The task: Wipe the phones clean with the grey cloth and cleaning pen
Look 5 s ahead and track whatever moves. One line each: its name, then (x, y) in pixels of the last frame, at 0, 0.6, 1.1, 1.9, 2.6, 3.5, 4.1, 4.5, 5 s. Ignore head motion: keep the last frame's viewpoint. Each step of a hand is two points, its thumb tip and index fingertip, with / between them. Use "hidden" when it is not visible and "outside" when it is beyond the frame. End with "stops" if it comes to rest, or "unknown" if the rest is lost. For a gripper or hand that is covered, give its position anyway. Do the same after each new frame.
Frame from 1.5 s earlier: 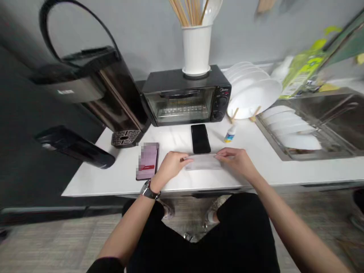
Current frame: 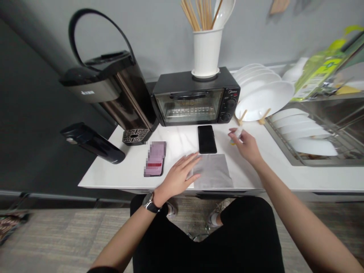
small white cleaner spray bottle: (236, 136) (233, 242) (267, 198) (228, 164) (224, 165) (228, 175) (254, 139) (250, 129) (250, 129)
left hand: (201, 177)/(203, 158) (221, 231)/(203, 230) (188, 155)/(183, 170) (187, 158)/(181, 172) (187, 159)/(181, 174) (200, 168)/(193, 174) (213, 178)/(214, 164) (208, 169)/(209, 157) (213, 147)/(209, 138)
right hand: (228, 136)/(231, 133) (237, 238)/(234, 241) (257, 187)/(254, 183) (224, 167)/(214, 158) (220, 166)/(215, 162) (227, 181)/(217, 166) (247, 142)/(257, 121) (252, 138)/(282, 121) (218, 187)/(213, 167)

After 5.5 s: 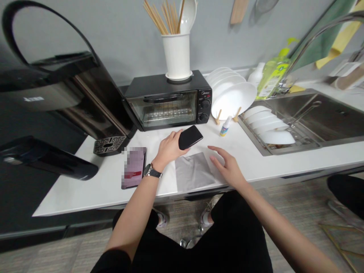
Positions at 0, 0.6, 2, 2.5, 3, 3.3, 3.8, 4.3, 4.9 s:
grey cleaning cloth: (194, 171) (194, 171) (194, 171) (194, 171) (194, 171) (194, 171) (194, 171) (208, 167) (179, 167)
black smartphone: (190, 137) (198, 143) (192, 138) (190, 135) (165, 125) (188, 136) (185, 139) stops
translucent black-rimmed phone case: hidden (198, 142) (193, 138) (192, 137) (200, 145) (204, 147) (201, 153) (180, 165) (197, 166)
left hand: (187, 148)/(183, 129) (192, 152)/(192, 135) (194, 152)/(183, 121) (192, 150)/(186, 126) (175, 132)/(161, 114) (189, 144)/(188, 132) (194, 164)/(190, 142) (178, 175)/(172, 157) (183, 175)/(181, 150)
right hand: (211, 157)/(207, 147) (203, 127)/(193, 135) (203, 125)/(190, 128) (201, 124)/(198, 122) (213, 137)/(215, 132) (215, 141)/(217, 134) (214, 145)/(214, 137) (216, 158)/(215, 158) (173, 185)/(176, 176)

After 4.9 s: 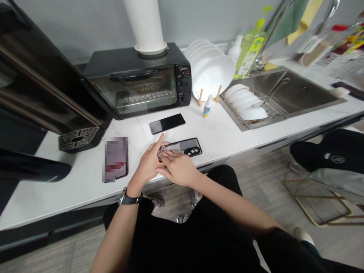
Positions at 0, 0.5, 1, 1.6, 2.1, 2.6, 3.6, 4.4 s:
grey cleaning cloth: (164, 152) (170, 154) (179, 153) (191, 145) (189, 143) (180, 146) (165, 156) (165, 155)
left hand: (169, 159)/(165, 134) (172, 162)/(166, 135) stops
right hand: (160, 170)/(162, 161) (167, 179)/(164, 161) (175, 174)/(171, 160) (186, 163)/(188, 150) (176, 166)/(181, 152) (168, 173)/(176, 155) (162, 186)/(161, 161) (162, 184)/(165, 158)

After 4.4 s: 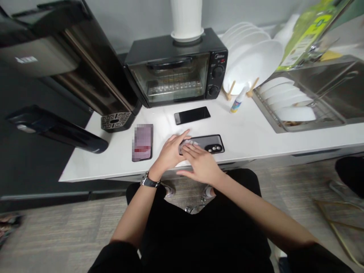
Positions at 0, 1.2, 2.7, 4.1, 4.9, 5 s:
grey cleaning cloth: (187, 145) (213, 146) (197, 145) (209, 142) (214, 143) (214, 138)
right hand: (182, 171)/(186, 148) (209, 159)/(206, 145) (185, 168)/(192, 151) (188, 162)/(203, 143) (206, 156)/(207, 145) (191, 160)/(207, 141)

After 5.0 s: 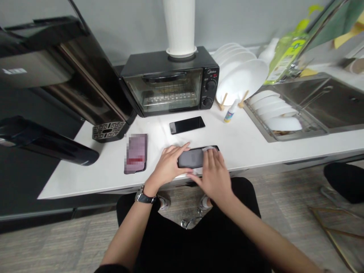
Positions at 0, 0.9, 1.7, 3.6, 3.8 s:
grey cleaning cloth: (209, 149) (197, 160) (204, 145) (205, 144) (177, 151)
translucent black-rimmed phone case: (197, 158) (198, 155) (194, 155) (193, 153) (202, 148)
left hand: (192, 170)/(191, 143) (191, 169)/(185, 140) (189, 158)/(193, 157) (187, 157)/(190, 157) (183, 160)/(187, 162)
right hand: (187, 172)/(203, 152) (204, 164)/(197, 163) (196, 158)/(197, 142) (191, 156)/(198, 142) (171, 177)/(177, 153)

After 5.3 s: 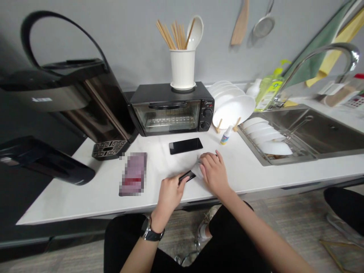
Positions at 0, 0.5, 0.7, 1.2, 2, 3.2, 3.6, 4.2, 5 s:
grey cleaning cloth: (198, 165) (193, 163) (185, 168) (177, 171) (201, 160) (171, 178) (178, 174) (189, 169) (191, 156)
translucent black-rimmed phone case: (189, 176) (189, 177) (201, 168) (202, 165) (192, 173) hidden (200, 168) (198, 170) (195, 172)
right hand: (197, 167)/(194, 164) (204, 167)/(195, 158) (169, 193)/(169, 174) (174, 196)/(176, 175) (188, 171)/(194, 164) (174, 198)/(166, 183) (185, 176)/(187, 176) (195, 172)/(196, 172) (190, 160)/(189, 160)

